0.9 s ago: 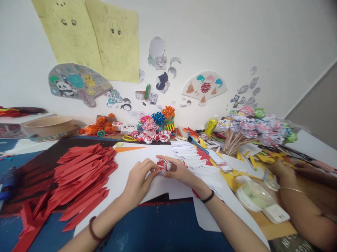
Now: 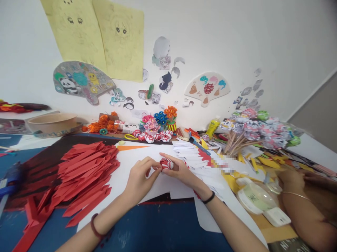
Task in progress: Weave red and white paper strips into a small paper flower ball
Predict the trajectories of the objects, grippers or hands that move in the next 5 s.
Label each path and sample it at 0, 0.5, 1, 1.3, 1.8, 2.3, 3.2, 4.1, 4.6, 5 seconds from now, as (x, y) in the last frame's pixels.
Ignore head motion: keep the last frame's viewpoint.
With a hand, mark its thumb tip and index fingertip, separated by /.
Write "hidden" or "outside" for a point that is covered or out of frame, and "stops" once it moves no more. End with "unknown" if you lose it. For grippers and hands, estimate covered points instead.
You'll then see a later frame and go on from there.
left hand: (161, 168)/(161, 170) (160, 169)/(160, 170) (158, 169)/(158, 171) (159, 171)/(158, 173) (158, 174)/(157, 177) (159, 174)/(158, 178) (163, 169)/(162, 173) stops
right hand: (162, 171)/(160, 154) (163, 174)/(160, 153) (162, 175)/(159, 156) (162, 177)/(158, 158) (162, 179)/(158, 159) (162, 177)/(157, 160) (165, 177)/(159, 158) (164, 179)/(158, 161) (166, 173)/(160, 155) (166, 172)/(160, 159)

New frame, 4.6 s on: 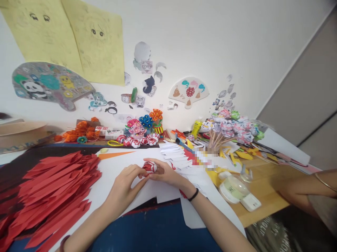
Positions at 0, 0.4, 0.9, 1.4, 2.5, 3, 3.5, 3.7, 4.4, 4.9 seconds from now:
right hand: (150, 178)/(144, 160) (149, 177)/(144, 164) (149, 177)/(144, 163) (150, 178)/(145, 162) (150, 180)/(144, 163) (149, 181)/(143, 163) (147, 183)/(143, 165) (147, 183)/(142, 166) (148, 178)/(143, 163) (146, 183)/(142, 165)

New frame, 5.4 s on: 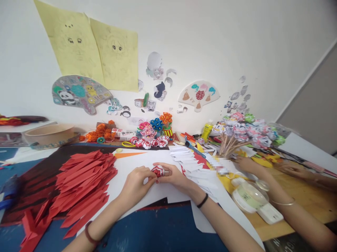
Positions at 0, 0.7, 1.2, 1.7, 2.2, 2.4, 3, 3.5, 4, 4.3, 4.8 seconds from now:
left hand: (155, 178)/(157, 181) (156, 178)/(157, 181) (156, 177)/(157, 181) (156, 177)/(156, 180) (157, 179)/(160, 178) (156, 178)/(159, 178) (156, 179)/(159, 179) (155, 176)/(156, 177) (156, 176)/(155, 179) (152, 172)/(153, 173) (156, 175)/(155, 176)

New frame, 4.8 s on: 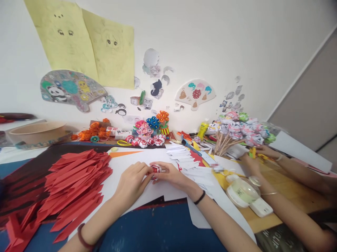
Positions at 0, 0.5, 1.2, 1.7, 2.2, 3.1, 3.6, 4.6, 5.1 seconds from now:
left hand: (152, 174)/(151, 175) (149, 175)/(149, 178) (150, 177)/(149, 183) (152, 175)/(153, 178) (151, 173)/(153, 176) (152, 175)/(153, 177) (152, 177)/(153, 179) (151, 175)/(153, 177) (151, 178)/(152, 179)

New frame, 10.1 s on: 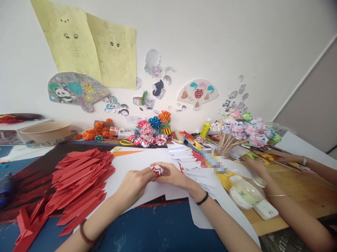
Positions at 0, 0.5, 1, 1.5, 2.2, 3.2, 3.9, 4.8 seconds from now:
left hand: (150, 176)/(153, 180) (152, 178)/(154, 180) (153, 176)/(154, 181) (154, 177)/(153, 180) (153, 177)/(152, 180) (152, 174)/(151, 179) (153, 171)/(153, 174) (151, 169)/(151, 172)
right hand: (155, 181)/(151, 166) (155, 181)/(150, 167) (155, 183)/(150, 166) (156, 182)/(151, 166) (155, 182)/(150, 166) (157, 180)/(150, 168) (158, 181)/(154, 161) (158, 176)/(155, 161)

